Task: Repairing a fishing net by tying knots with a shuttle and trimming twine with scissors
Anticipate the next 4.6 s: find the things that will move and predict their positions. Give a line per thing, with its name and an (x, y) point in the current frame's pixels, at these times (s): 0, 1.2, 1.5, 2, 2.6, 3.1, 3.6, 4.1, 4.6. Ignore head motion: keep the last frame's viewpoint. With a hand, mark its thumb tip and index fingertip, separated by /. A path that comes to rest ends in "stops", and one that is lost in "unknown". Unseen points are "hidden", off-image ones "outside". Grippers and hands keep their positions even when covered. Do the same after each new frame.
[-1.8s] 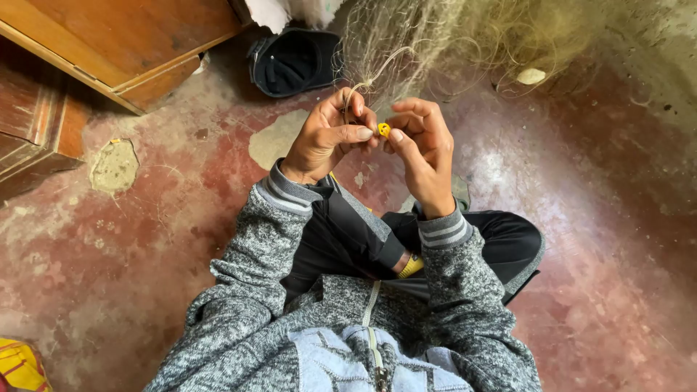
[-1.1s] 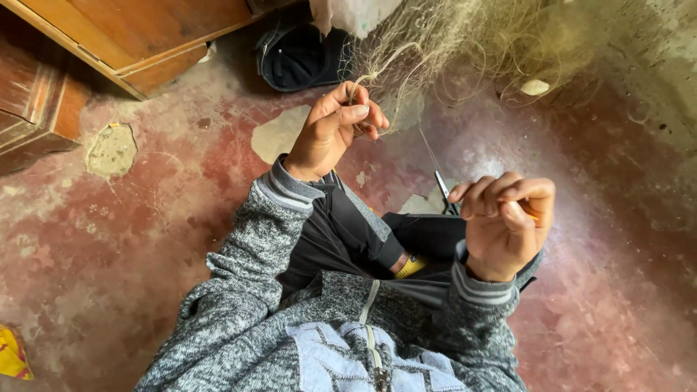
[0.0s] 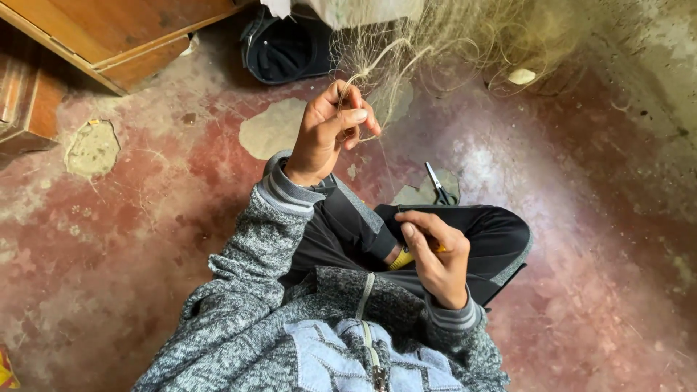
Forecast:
yellow netting shuttle: (441, 249) (489, 288) (507, 279) (555, 232) (455, 216) (542, 263) (547, 184) (551, 127) (485, 116)
pale fishing net with cord: (397, 46) (393, 37) (391, 36) (382, 37) (383, 40) (397, 40) (398, 36) (392, 36) (398, 35)
left hand: (364, 112)/(356, 106) (365, 128)/(356, 122) (369, 132)/(357, 122) (371, 130)/(355, 123) (362, 131)/(347, 118) (374, 127)/(356, 111) (371, 101)/(372, 105) (361, 97)/(365, 99) (370, 97)/(367, 108)
right hand: (405, 225)/(396, 215) (454, 266)/(446, 262) (473, 255)/(467, 247) (519, 207)/(516, 199) (415, 215)/(404, 207) (498, 230)/(485, 221) unknown

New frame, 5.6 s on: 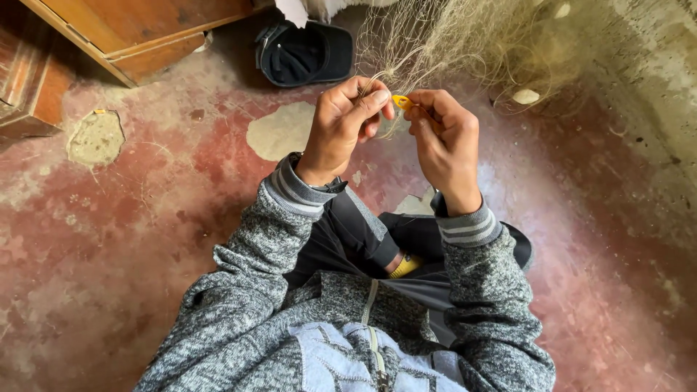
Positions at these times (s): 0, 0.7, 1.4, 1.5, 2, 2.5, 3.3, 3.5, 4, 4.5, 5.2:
yellow netting shuttle: (403, 103) (402, 107) (606, 128) (606, 141) (533, 183) (511, 226) (401, 274) (404, 273) (439, 292) (437, 157) (443, 177)
pale fishing net with cord: (425, 44) (435, 40) (427, 38) (428, 39) (435, 41) (438, 42) (457, 47) (458, 47) (457, 40) (447, 47) (437, 54)
left hand: (384, 92)/(390, 98) (394, 101)/(399, 102) (392, 99)/(393, 99) (390, 104)/(394, 99) (394, 107)/(396, 102) (393, 112)/(395, 106) (419, 147)/(423, 134) (417, 130)/(422, 124) (408, 124)/(416, 122) (377, 101)/(389, 76) (361, 95)/(373, 85)
right hand: (417, 110)/(406, 99) (411, 106)/(410, 83) (611, 122)/(635, 113) (612, 138)/(611, 138) (514, 184)/(507, 178) (494, 218)/(483, 209) (402, 270)/(383, 261) (404, 268)/(386, 255) (422, 277)/(403, 266) (429, 146)/(420, 132) (430, 171)/(423, 172)

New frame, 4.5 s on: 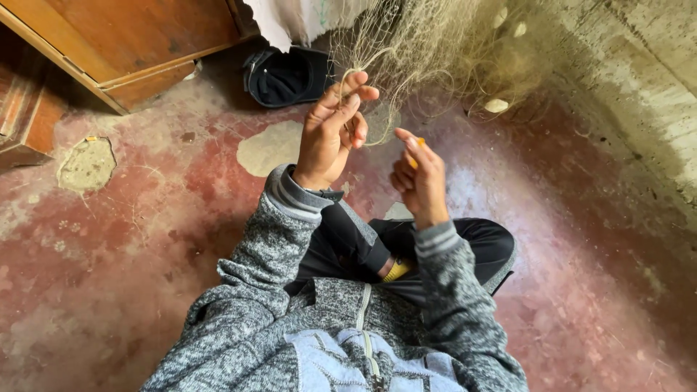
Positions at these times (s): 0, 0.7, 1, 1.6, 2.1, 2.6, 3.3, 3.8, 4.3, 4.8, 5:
yellow netting shuttle: (415, 151) (426, 181) (434, 184) (441, 187) (447, 190) (445, 192) (446, 201) (413, 220) (406, 152) (423, 165) (426, 166)
pale fishing net with cord: (412, 49) (407, 61) (412, 59) (415, 62) (421, 66) (418, 65) (403, 52) (407, 54) (403, 55) stops
left hand: (356, 99)/(365, 78) (342, 100)/(353, 91) (348, 96)/(358, 90) (358, 93)/(352, 102) (368, 98)/(372, 96) (356, 97)/(359, 103) (360, 105)/(366, 111) (356, 110)/(362, 121) (351, 120)/(357, 133) (346, 123)/(346, 134) (347, 127)/(347, 138)
right hand: (407, 141)/(398, 131) (410, 166)/(404, 168) (422, 166)/(414, 168) (430, 167)/(422, 169) (434, 169)/(426, 168) (434, 171)/(426, 169) (436, 178)/(443, 162) (399, 193)/(396, 181) (392, 132)/(392, 112) (406, 144)/(407, 133) (409, 145)/(410, 135)

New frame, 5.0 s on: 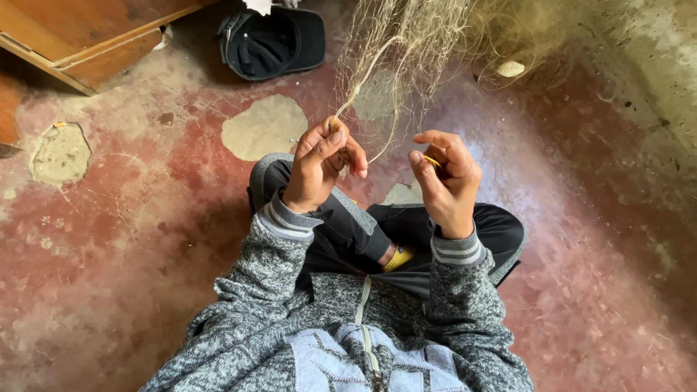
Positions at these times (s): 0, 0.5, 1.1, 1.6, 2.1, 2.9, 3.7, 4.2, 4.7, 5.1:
yellow netting shuttle: (431, 161) (472, 169) (501, 225) (483, 231) (432, 300) (422, 249) stops
pale fishing net with cord: (405, 46) (390, 40) (392, 41) (390, 42) (381, 17) outside outside outside stops
black-handled scissors: (430, 182) (430, 182) (430, 182) (430, 182) (430, 182) (430, 182) (407, 168) (387, 154) (374, 97) (377, 94)
left hand: (339, 133)/(339, 145) (325, 122)/(329, 141) (317, 116)/(325, 134) (319, 119)/(326, 137) (307, 98)/(331, 103) (327, 73)/(322, 93) (320, 60)/(336, 79) (339, 72)/(353, 93) (345, 75)/(349, 105) (348, 74)/(345, 107)
right hand: (413, 152)/(415, 140) (455, 159)/(448, 151) (478, 208)/(472, 205) (459, 216)/(450, 210) (409, 281)/(400, 248) (456, 119)/(463, 101) (392, 177)/(389, 176) (383, 166)/(389, 136) (370, 127)/(380, 92) (376, 124)/(380, 92)

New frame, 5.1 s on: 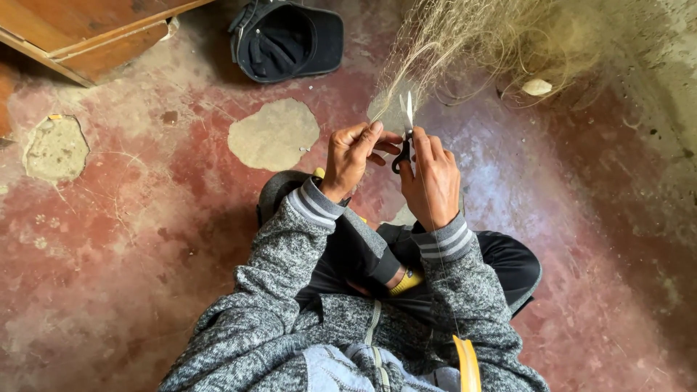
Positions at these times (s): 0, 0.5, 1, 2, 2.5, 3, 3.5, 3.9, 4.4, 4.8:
pale fishing net with cord: (433, 44) (433, 40) (434, 39) (440, 52) (442, 53) (446, 41) (451, 34) (448, 41) stops
black-handled scissors: (407, 136) (404, 136) (405, 136) (420, 205) (418, 207) (422, 215) stops
left hand: (382, 122)/(376, 156) (380, 121)/(373, 157) (379, 123)/(373, 157) (369, 121)/(362, 159) (366, 124)/(363, 159) (358, 116)/(364, 148) (363, 118)/(372, 146) (367, 121)/(375, 146) stops
right hand: (401, 163)/(411, 132) (398, 163)/(409, 133) (399, 165)/(408, 134) (429, 209)/(430, 210) (424, 207)/(429, 198) (426, 143)/(423, 126) (407, 123)/(404, 123) (409, 114)/(407, 115) (413, 116)/(409, 115) (418, 117)/(410, 114)

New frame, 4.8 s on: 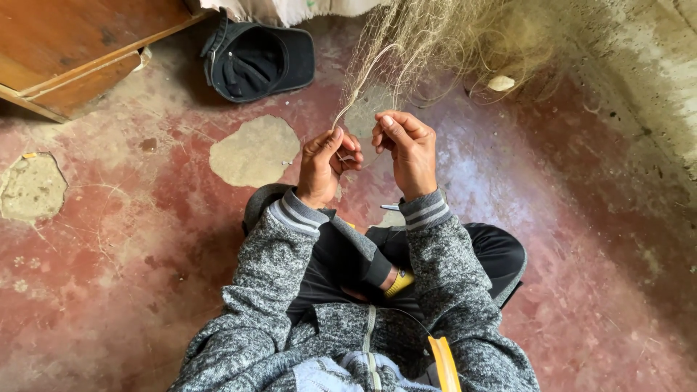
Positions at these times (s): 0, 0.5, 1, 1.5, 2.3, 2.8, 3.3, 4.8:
pale fishing net with cord: (405, 49) (405, 50) (411, 50) (435, 47) (413, 61) (398, 59) (404, 62) (398, 60)
left hand: (338, 128)/(351, 148) (330, 128)/(350, 139) (334, 121)/(350, 128) (345, 124)/(347, 119) (369, 120)/(375, 126) (365, 121)/(369, 129) (365, 123)/(369, 132) (355, 121)/(358, 130)
right hand: (385, 118)/(377, 116) (410, 126)/(403, 127) (420, 143)/(413, 142) (439, 152)/(431, 151) (441, 152)/(434, 149) (430, 144)/(435, 127) (376, 145)/(381, 134) (373, 141)/(372, 138)

